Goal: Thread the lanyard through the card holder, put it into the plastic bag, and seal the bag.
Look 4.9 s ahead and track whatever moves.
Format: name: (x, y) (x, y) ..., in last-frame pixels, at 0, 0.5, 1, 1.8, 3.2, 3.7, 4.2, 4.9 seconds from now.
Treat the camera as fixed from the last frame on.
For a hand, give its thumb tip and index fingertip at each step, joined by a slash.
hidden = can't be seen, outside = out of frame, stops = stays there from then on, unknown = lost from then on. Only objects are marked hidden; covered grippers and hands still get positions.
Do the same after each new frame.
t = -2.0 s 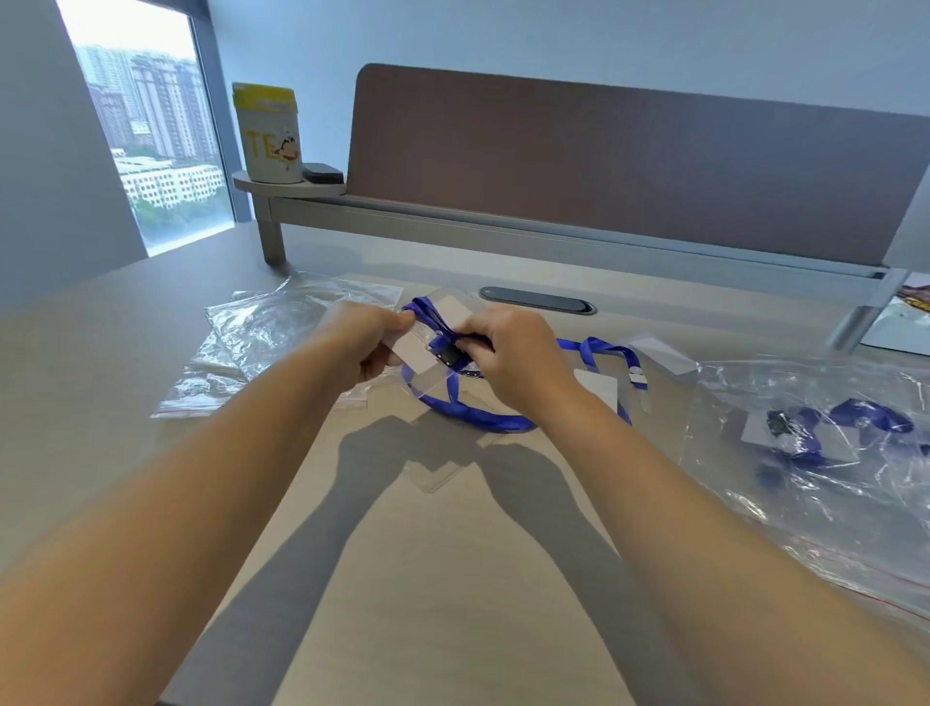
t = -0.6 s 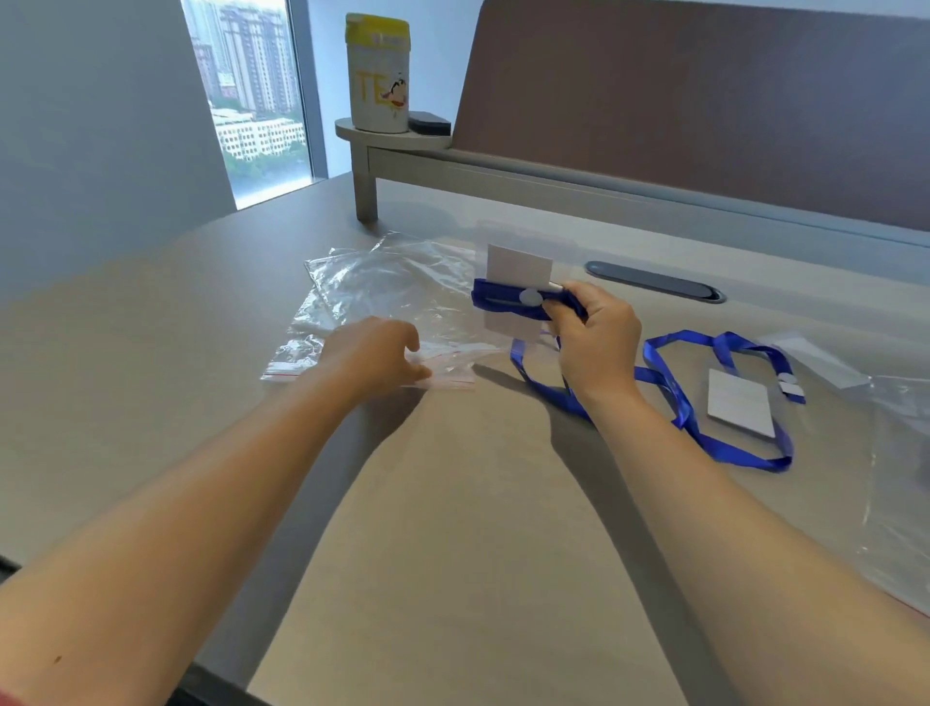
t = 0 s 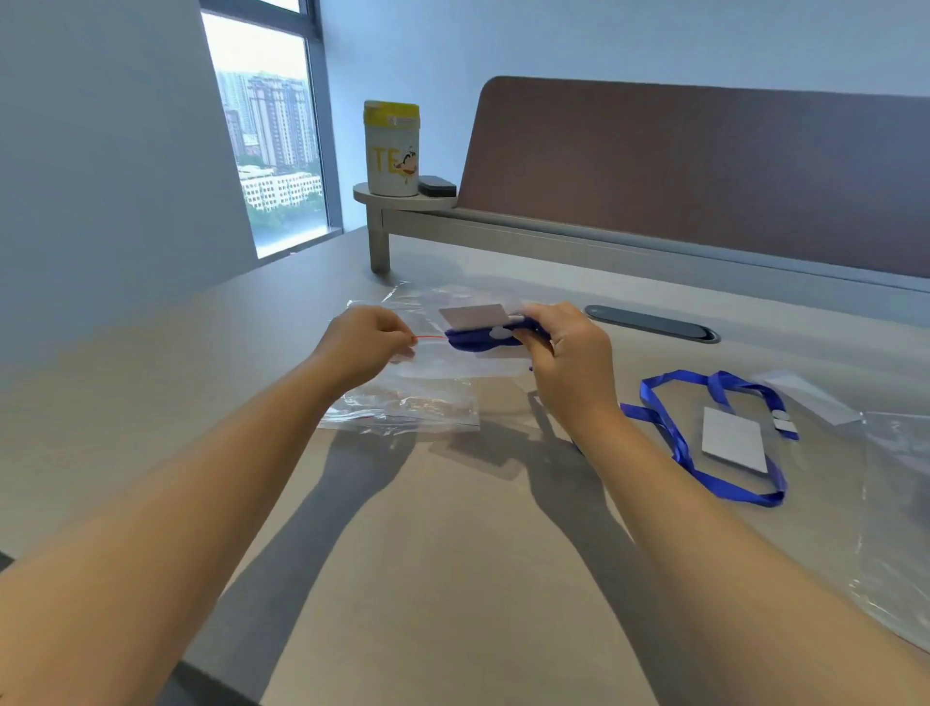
clear card holder with blue lanyard: (484, 332) (479, 302) (453, 381) (417, 440) (394, 439) (415, 462) (426, 504) (469, 425)
clear zip bag with red seal: (433, 342) (423, 339) (431, 342) (394, 368) (395, 376) (407, 391) (410, 511) (454, 472)
left hand: (410, 332)/(420, 338) (428, 299)/(432, 286) (413, 225)/(422, 235) (371, 253)/(375, 253) (324, 244)/(324, 251) (329, 283)/(328, 283) (330, 432)/(292, 440) (406, 414)/(395, 395)
right hand: (526, 320)/(510, 301) (518, 275)/(518, 270) (461, 259)/(475, 298) (421, 272)/(421, 272) (456, 309)/(458, 314) (553, 376)/(543, 380) (549, 489)/(547, 514) (499, 422)/(508, 412)

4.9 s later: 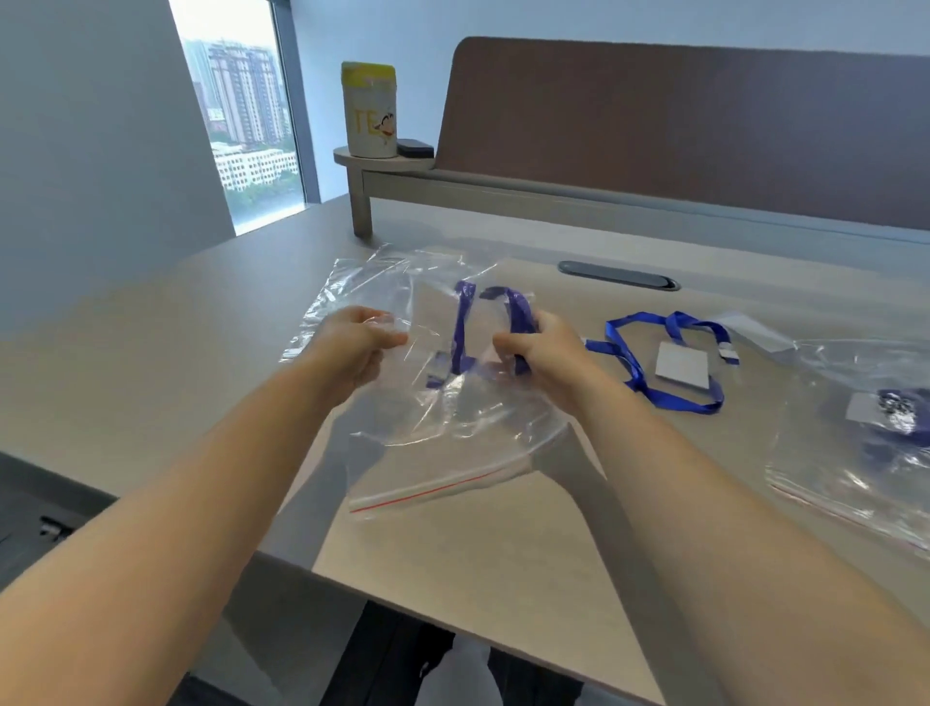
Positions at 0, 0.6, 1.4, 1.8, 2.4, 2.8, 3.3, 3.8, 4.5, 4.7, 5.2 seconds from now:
clear card holder with blue lanyard: (462, 335) outside outside outside stops
clear card holder with white card: (682, 365) (682, 365) (700, 357) (695, 304) (664, 293) (649, 256) (608, 273) (619, 288) (588, 206) (578, 212) (551, 213)
blue lanyard: (654, 323) (654, 323) (654, 323) (702, 381) (686, 365) (724, 346) (701, 375) (698, 404) (691, 371) (675, 373) (692, 381)
clear zip bag with red seal: (450, 386) (877, 340) (901, 435) (924, 450) stops
left hand: (407, 342)/(397, 322) (699, 348)/(673, 344) (700, 356)/(669, 337) (686, 293)/(683, 290) (639, 286)/(660, 281) (623, 247)/(617, 224) (576, 250)/(586, 249) (604, 274)/(598, 259) (568, 216)/(553, 205) (554, 219)/(539, 209) (526, 218)/(525, 217)
right hand: (489, 345)/(496, 333) outside outside (779, 355)/(768, 361) (751, 329)/(766, 344) (785, 263)/(787, 251) (704, 261)/(695, 276) (636, 278)/(630, 300) (647, 285)/(630, 302) (642, 299)/(613, 309) (619, 318)/(631, 340)

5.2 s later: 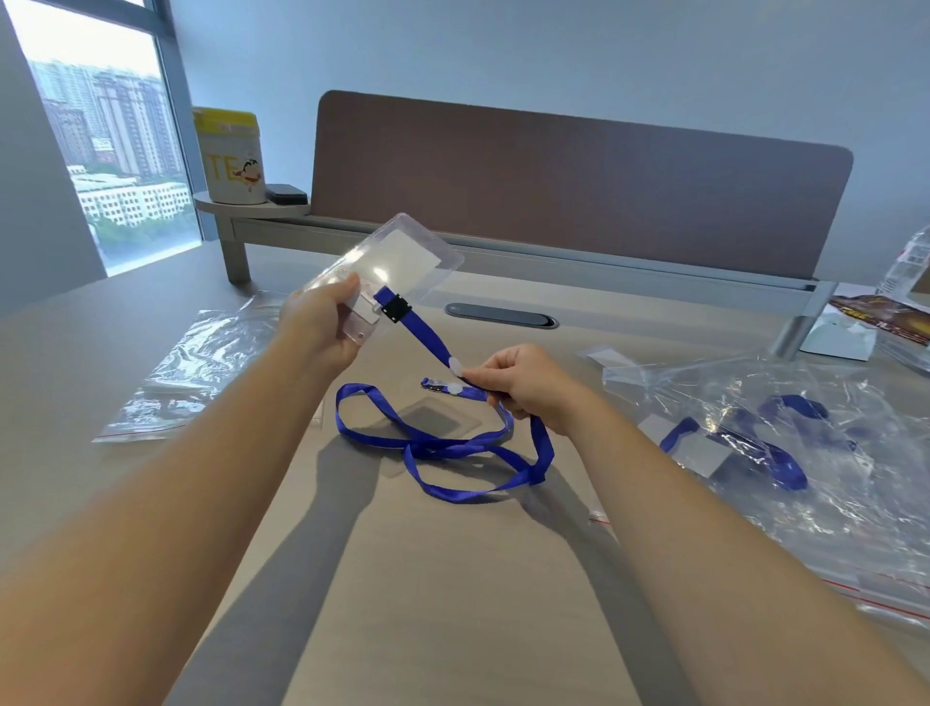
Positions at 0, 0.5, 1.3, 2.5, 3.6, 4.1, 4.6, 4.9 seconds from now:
clear card holder with white card: (389, 271) (412, 411) (366, 256) (389, 309) (320, 335) (269, 323) (271, 328) (296, 313)
blue lanyard: (530, 429) (488, 423) (414, 330) (392, 302) (332, 345) (282, 332) (293, 328) (317, 318)
clear zip bag with red seal: (203, 364) (203, 364) (203, 364) (203, 364) (203, 364) (230, 354) (218, 347) (188, 335)
left hand: (358, 278)/(360, 276) (387, 392)/(385, 371) (323, 271)/(320, 264) (369, 303)/(357, 303) (221, 404)/(211, 360) (184, 375)/(193, 380) (213, 313)/(230, 296) (194, 293)/(250, 274)
right hand: (457, 374)/(467, 395) (448, 371)/(472, 389) (418, 351)/(410, 380) (412, 308)/(399, 289) (351, 337)/(345, 335) (303, 327)/(291, 317) (311, 300)/(287, 283) (326, 281)/(314, 264)

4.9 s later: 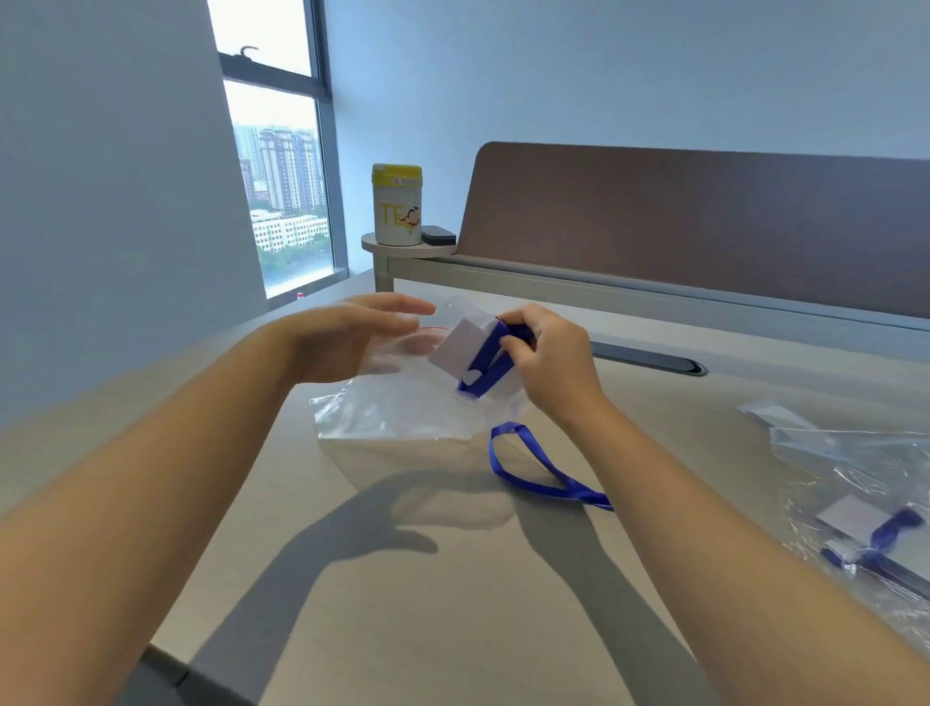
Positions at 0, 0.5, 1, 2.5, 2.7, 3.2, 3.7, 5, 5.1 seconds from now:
clear card holder with white card: (477, 357) (469, 366) (419, 429) (398, 455) (388, 447) (391, 465) (391, 470) (577, 334) (661, 350)
blue lanyard: (491, 361) (472, 366) (422, 422) (394, 463) (381, 452) (376, 471) (374, 472) (587, 341) (679, 355)
clear zip bag with red seal: (414, 381) (418, 393) (399, 378) (366, 424) (364, 416) (375, 442) (385, 516) (585, 415) (668, 432)
left hand: (434, 348)/(448, 321) (418, 307)/(426, 308) (394, 272)/(394, 279) (363, 320)/(360, 325) (320, 306)/(320, 310) (294, 345)/(293, 348) (300, 459)/(285, 490) (521, 333)/(522, 342) (584, 347)/(566, 345)
right hand: (508, 329)/(495, 311) (498, 305)/(485, 320) (463, 304)/(479, 293) (381, 328)/(385, 331) (420, 340)/(420, 343) (498, 405)/(495, 409) (506, 508)/(514, 532) (656, 365)/(672, 368) (763, 388)/(782, 391)

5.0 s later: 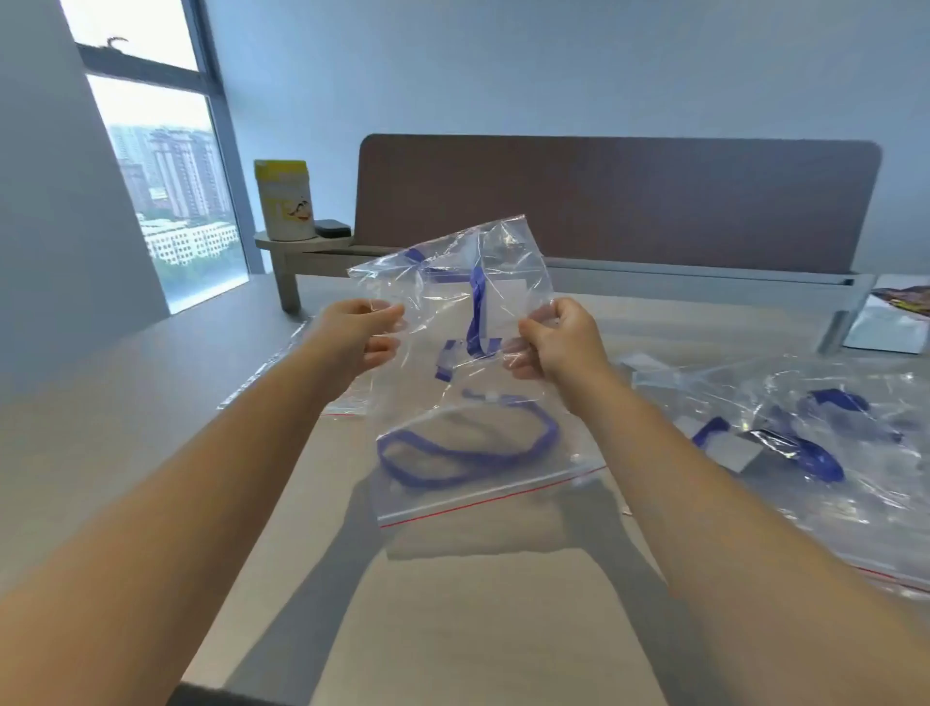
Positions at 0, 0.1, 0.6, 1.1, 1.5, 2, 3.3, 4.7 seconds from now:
clear card holder with white card: (475, 306) (551, 314) (767, 400) (755, 404) (740, 401) (750, 397) stops
blue lanyard: (475, 309) (553, 314) (769, 395) (753, 393) (746, 384) (740, 378) stops
clear card holder with white card: (644, 365) (644, 365) (644, 365) (667, 368) (638, 374) (617, 332) (471, 369) (390, 432)
blue lanyard: (465, 451) (465, 451) (465, 451) (465, 451) (465, 451) (465, 451) (477, 478) (451, 391)
clear zip bag with red seal: (472, 371) (544, 380) (746, 446) (760, 463) (750, 449) (777, 421) stops
left hand: (406, 303)/(408, 311) (464, 311)/(454, 313) (654, 360)/(646, 356) (648, 373)/(651, 361) (630, 379)/(607, 374) (581, 332)/(589, 324) (445, 333)/(464, 354) (410, 422)/(394, 418)
right hand: (524, 320)/(531, 320) (611, 331)/(618, 330) (855, 406)/(859, 401) (842, 377)/(848, 353) (793, 363)/(796, 355) (721, 393)/(713, 393) (503, 346)/(504, 358) (465, 359)/(473, 371)

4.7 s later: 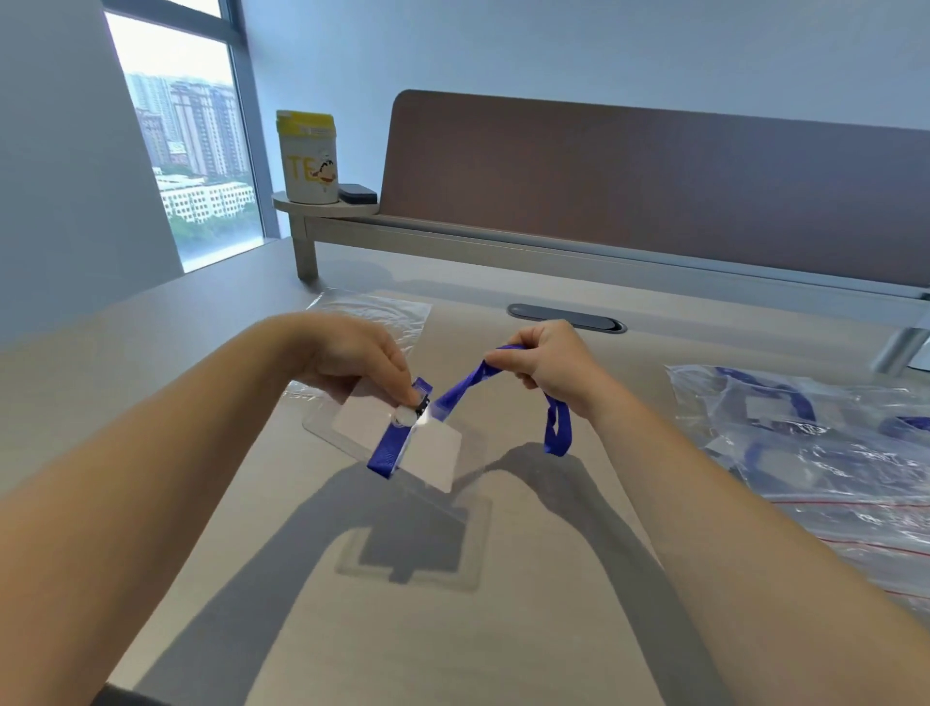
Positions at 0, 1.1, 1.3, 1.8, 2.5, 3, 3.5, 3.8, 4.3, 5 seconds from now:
clear card holder with white card: (395, 434) (385, 421) (400, 442) (408, 362) (381, 349) (389, 346) (367, 263) (370, 299) (397, 301) (387, 344)
blue lanyard: (465, 389) (411, 415) (417, 434) (434, 365) (401, 348) (398, 360) (375, 295) (387, 318) (427, 317) (410, 359)
clear zip bag with red seal: (371, 320) (371, 320) (371, 320) (371, 320) (371, 320) (345, 346) (357, 342) (362, 330) (366, 352) (366, 352)
left hand: (418, 423)/(401, 419) (414, 408)/(397, 400) (421, 405)/(396, 412) (420, 329)/(408, 348) (353, 307)/(362, 358) (287, 382)/(285, 372) (299, 340)/(313, 330) (315, 320)/(317, 303) (350, 259)/(351, 259) (345, 246)/(348, 219)
right hand: (482, 353)/(491, 367) (454, 368)/(477, 392) (460, 378)/(465, 397) (434, 337)/(422, 334) (430, 358)/(402, 337) (407, 352)/(393, 348) (382, 286)/(366, 274) (399, 297)/(380, 290) (429, 296)/(412, 275) (370, 286)/(390, 268)

